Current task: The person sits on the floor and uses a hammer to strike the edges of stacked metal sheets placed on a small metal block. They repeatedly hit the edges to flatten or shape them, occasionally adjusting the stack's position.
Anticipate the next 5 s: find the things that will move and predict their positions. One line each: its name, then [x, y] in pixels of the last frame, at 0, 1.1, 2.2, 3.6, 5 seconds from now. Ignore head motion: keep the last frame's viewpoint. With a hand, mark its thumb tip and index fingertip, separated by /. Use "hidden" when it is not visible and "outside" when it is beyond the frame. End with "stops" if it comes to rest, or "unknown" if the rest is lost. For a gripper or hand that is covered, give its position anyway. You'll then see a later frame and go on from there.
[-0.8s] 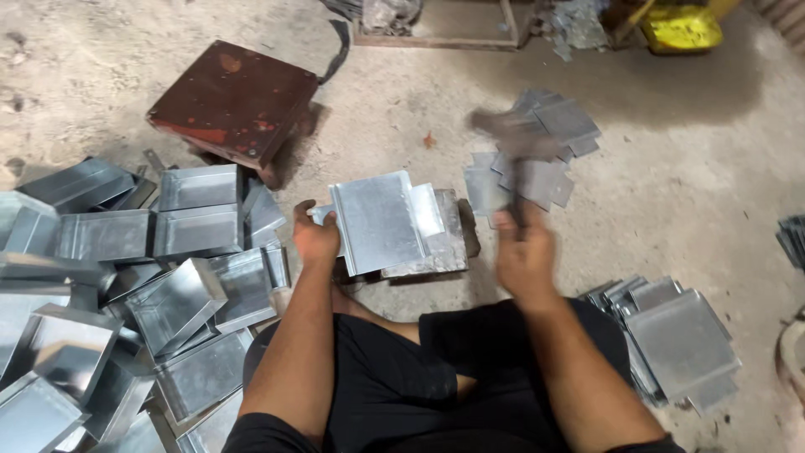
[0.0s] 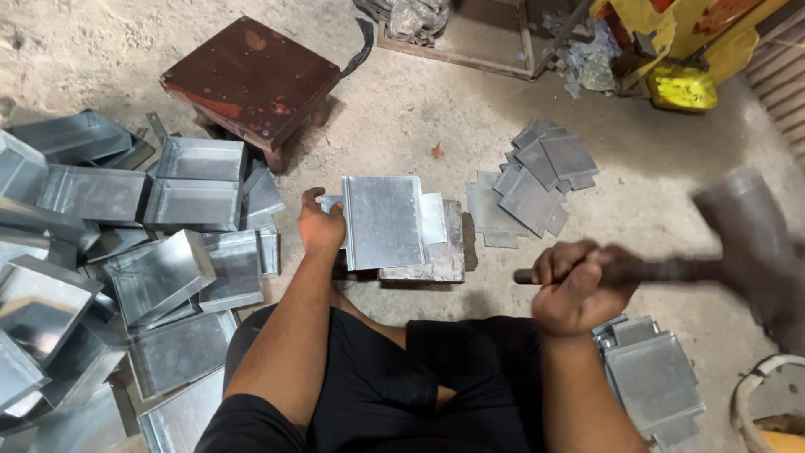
hammer: [704, 269] [536, 193] [448, 244] [469, 230] [547, 227]
left hand: [338, 204]/[318, 190] [333, 204]/[314, 191] [330, 201]/[312, 188] [325, 204]/[308, 193] [320, 203]/[304, 191]
right hand: [572, 274]/[573, 269] [514, 251]/[509, 252] [454, 276]/[456, 276] [486, 273]/[475, 291] [535, 290]/[512, 294]

